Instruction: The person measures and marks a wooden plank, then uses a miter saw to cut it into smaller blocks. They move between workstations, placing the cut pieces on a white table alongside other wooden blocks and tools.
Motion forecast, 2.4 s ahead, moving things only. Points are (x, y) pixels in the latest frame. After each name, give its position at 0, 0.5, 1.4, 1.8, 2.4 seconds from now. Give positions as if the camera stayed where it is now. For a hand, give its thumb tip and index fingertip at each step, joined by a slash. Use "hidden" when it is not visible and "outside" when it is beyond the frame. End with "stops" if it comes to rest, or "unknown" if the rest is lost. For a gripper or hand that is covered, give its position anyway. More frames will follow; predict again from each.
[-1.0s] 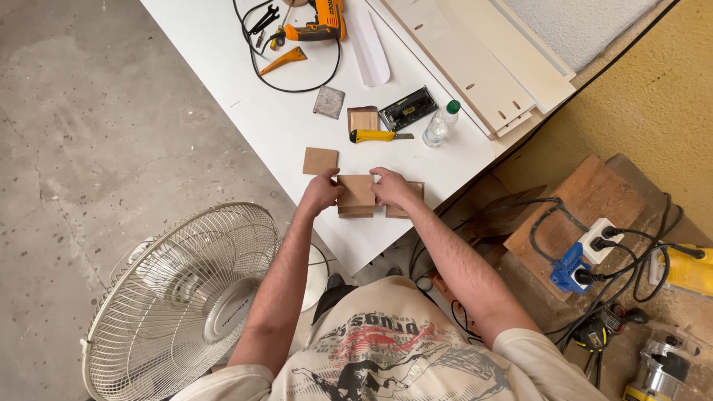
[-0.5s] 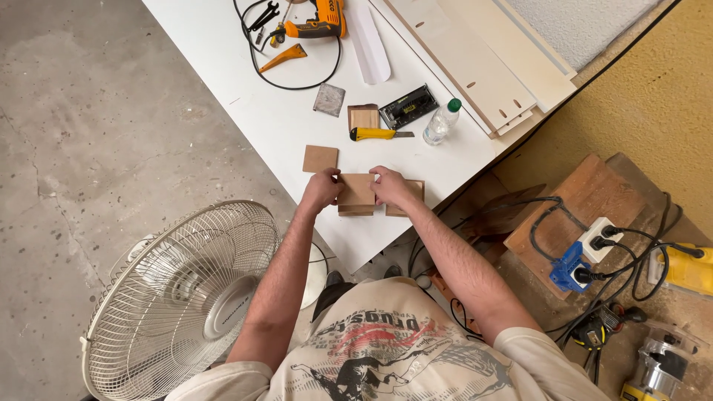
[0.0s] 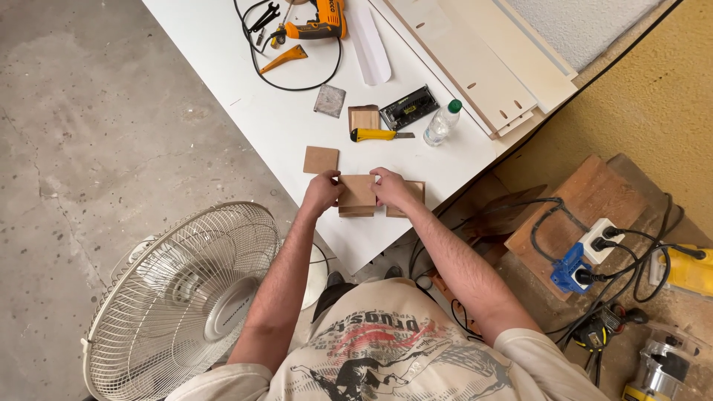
square brown MDF piece: (321, 159) (322, 160) (413, 172) (411, 193) (410, 193)
left hand: (341, 187)/(337, 175) (323, 170)/(309, 156) (417, 192)/(388, 153) (394, 195)/(389, 175) (385, 188)/(387, 186)
right hand: (373, 186)/(371, 174) (407, 172)/(410, 164) (421, 179)/(427, 156) (425, 193)/(429, 175) (423, 192)/(428, 176)

